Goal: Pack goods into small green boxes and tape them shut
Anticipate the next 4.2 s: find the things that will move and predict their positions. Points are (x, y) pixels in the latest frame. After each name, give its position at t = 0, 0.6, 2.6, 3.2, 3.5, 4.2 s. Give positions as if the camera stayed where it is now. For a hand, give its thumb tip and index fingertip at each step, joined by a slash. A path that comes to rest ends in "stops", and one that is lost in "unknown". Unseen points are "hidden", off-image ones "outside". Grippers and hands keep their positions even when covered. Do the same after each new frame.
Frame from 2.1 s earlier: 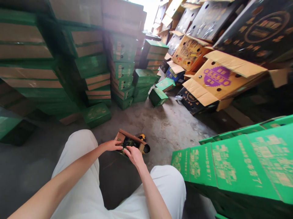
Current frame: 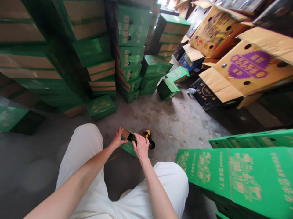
yellow tape dispenser: (148, 137) (148, 137) hidden (133, 139) (133, 139) (128, 139)
left hand: (127, 141)/(120, 128) (127, 140)/(122, 127) (133, 143)/(134, 134) (131, 144)/(134, 141) (122, 132)/(125, 135) (122, 132)/(121, 133)
right hand: (134, 142)/(134, 135) (127, 149)/(132, 138) unknown

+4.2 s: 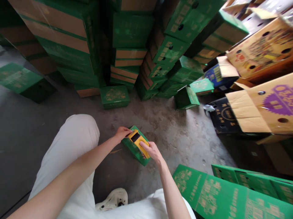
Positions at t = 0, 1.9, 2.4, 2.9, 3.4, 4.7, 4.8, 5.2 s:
small green cardboard box: (137, 146) (139, 146) (141, 148) (142, 148) (141, 147) (143, 152) (143, 153) (141, 152)
yellow tape dispenser: (139, 143) hidden (155, 159) (162, 167) (164, 171) (171, 173) (175, 175) (174, 170)
left hand: (133, 132)/(132, 133) (135, 128)/(138, 125) (138, 142)/(140, 130) (142, 164)/(148, 145) (141, 169)/(153, 155) (139, 170)/(153, 157) (140, 167)/(151, 150) (138, 157)/(144, 139)

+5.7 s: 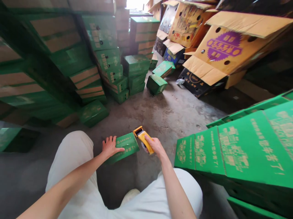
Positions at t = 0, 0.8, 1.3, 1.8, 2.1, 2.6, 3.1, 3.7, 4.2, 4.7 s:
small green cardboard box: (122, 148) (117, 147) (117, 147) (117, 147) (118, 147) (118, 147) (119, 147) (119, 144) (114, 139) (108, 135)
yellow tape dispenser: (144, 140) (127, 149) (132, 160) (132, 160) (133, 160) (134, 161) (133, 161) (133, 156) (125, 149) (113, 136)
left hand: (124, 148)/(116, 137) (120, 142)/(119, 143) (109, 132)/(109, 134) (112, 133)/(112, 134) (114, 135)/(115, 136) (125, 142)/(118, 130) (118, 135)/(117, 134) (118, 133)/(116, 130) (111, 128)/(110, 131) (110, 139)/(108, 126)
right hand: (145, 135)/(144, 144) (126, 146)/(129, 153) (131, 158)/(135, 164) (132, 159)/(136, 166) (132, 159)/(136, 165) (132, 160)/(136, 167) (131, 159)/(136, 166) (130, 153)/(136, 159) (123, 148)/(127, 154) (111, 136)/(115, 142)

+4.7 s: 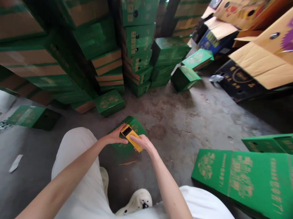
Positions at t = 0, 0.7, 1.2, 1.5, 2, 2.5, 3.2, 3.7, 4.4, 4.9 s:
small green cardboard box: (127, 135) (128, 139) (128, 139) (127, 136) (122, 130) (123, 128) (123, 130) (142, 155) (129, 139) (130, 140)
yellow tape dispenser: (132, 137) (152, 164) (147, 158) (143, 153) (136, 146) (137, 146) (137, 146) (163, 173) (137, 147) (149, 163)
left hand: (128, 140)/(127, 124) (126, 144)/(128, 127) (125, 143)/(126, 126) (123, 136)/(122, 122) (125, 129)/(117, 118) (127, 129)/(118, 118) (125, 123)/(119, 123) (139, 146)/(135, 145) (130, 129)/(126, 131) (128, 128)/(125, 132)
right hand: (130, 137)/(133, 144) (152, 163)/(155, 172) (145, 156)/(149, 164) (141, 151)/(144, 159) (135, 144)/(137, 151) unknown

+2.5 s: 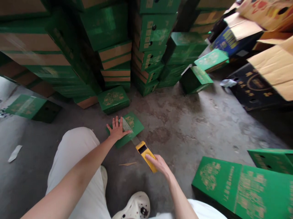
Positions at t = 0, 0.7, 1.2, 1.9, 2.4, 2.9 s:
small green cardboard box: (125, 129) (125, 131) (144, 159) (131, 141) (133, 142) (131, 141)
yellow tape dispenser: (139, 149) (139, 149) (165, 181) (140, 152) (152, 170) (146, 161)
left hand: (130, 129)/(121, 117) (128, 124)/(121, 122) (142, 150)/(136, 147) (133, 131)/(128, 131) (131, 129)/(128, 133) (130, 128)/(126, 132)

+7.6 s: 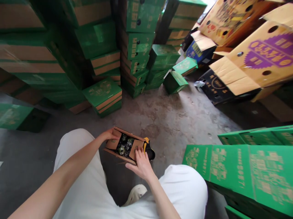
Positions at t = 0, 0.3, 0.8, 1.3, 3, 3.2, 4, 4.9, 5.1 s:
right hand: (127, 162)/(135, 149) (124, 160)/(134, 148) (127, 147)/(137, 144) (127, 153)/(126, 147) (118, 148)/(123, 143) (118, 150)/(121, 144) (119, 153)/(116, 148) (125, 152)/(134, 150) (127, 143)/(132, 142)

